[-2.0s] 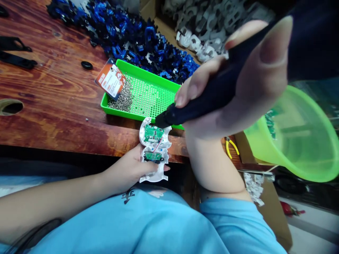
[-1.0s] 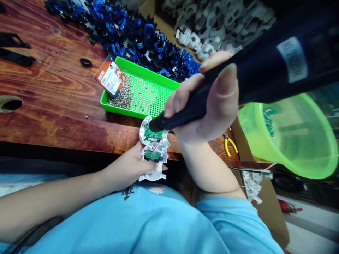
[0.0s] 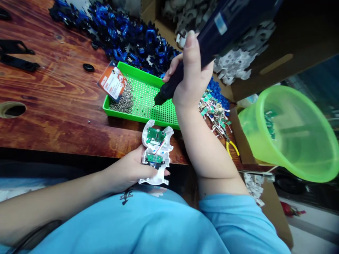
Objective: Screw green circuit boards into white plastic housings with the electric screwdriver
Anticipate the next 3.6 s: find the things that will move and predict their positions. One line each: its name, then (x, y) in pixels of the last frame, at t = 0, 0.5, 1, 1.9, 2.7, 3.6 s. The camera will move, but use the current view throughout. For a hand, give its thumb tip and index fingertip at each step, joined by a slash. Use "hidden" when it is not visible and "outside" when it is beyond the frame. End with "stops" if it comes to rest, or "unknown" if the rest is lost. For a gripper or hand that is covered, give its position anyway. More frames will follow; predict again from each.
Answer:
dark blue electric screwdriver: (207, 44) (220, 74) hidden (258, 95) (207, 38) hidden

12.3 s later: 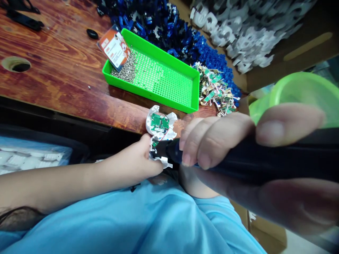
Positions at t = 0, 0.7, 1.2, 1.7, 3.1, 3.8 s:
dark blue electric screwdriver: hidden (286, 119) (331, 96) stops
white plastic housing with two wired boards: (160, 138) (161, 139) (163, 131) (160, 130) (165, 134) (237, 178)
left hand: (169, 168)/(166, 144) (167, 164)/(163, 155) (168, 154)/(171, 126) (165, 145)/(173, 127) (157, 148)/(164, 134) (181, 172)/(204, 144)

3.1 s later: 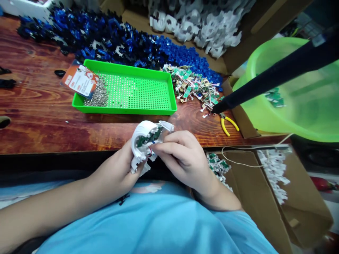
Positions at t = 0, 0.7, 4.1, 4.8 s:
white plastic housing with two wired boards: (147, 145) (235, 167) hidden hidden
left hand: (144, 160)/(149, 143) (173, 178)/(189, 142) (130, 135)/(148, 118) unknown
right hand: (161, 152)/(155, 150) (233, 163)/(231, 157) (180, 141)/(173, 138) (173, 135)/(172, 131)

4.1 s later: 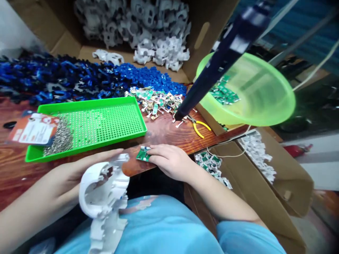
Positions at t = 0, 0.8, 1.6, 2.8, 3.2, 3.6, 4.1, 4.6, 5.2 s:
white plastic housing: (106, 203) hidden (110, 193) (112, 193) (92, 184) (65, 186) (50, 189) (58, 179) (60, 183)
green circuit board: (144, 154) (143, 150) (116, 173) (116, 175) (94, 167) (68, 162) (58, 162) (60, 154) (60, 161)
right hand: (155, 162)/(148, 160) (148, 156)/(148, 151) (130, 182)/(130, 177) (123, 178)/(132, 168) (101, 168)/(112, 158) (74, 152)/(85, 139) (118, 74)/(124, 70) unknown

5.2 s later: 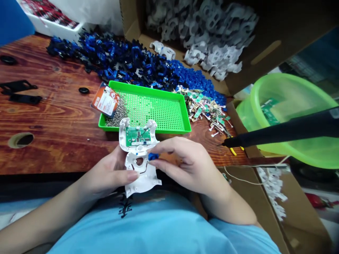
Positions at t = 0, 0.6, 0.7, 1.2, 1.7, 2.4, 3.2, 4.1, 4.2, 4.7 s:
white plastic housing: (139, 155) (150, 161) (150, 161) (151, 162) (153, 160) (164, 158) (163, 162) stops
green circuit board: (138, 136) (150, 144) (150, 143) (150, 144) (152, 143) (163, 142) (163, 146) stops
small blue plastic button: (153, 157) (161, 170) (161, 171) (153, 170) (156, 167) (164, 163) (163, 166) stops
black and blue plastic visor piece: hidden hidden hidden hidden hidden hidden (128, 77) (158, 101) (163, 105) (157, 110)
small circuit board with wires: hidden hidden hidden hidden hidden hidden hidden (194, 129) (195, 130) (204, 118)
left hand: (142, 167)/(145, 136) (162, 174)/(156, 142) (163, 175)/(156, 142) (162, 180)/(161, 142) (164, 176)/(158, 142) (150, 169)/(149, 142) (131, 83)/(126, 78) unknown
right hand: (152, 164)/(151, 156) (161, 174)/(151, 165) (161, 175)/(156, 167) (158, 176)/(153, 167) (165, 172)/(164, 163) (162, 194)/(165, 150) (194, 164)/(196, 146) (192, 132)/(193, 130) (194, 133)/(193, 133) (204, 121)/(202, 118)

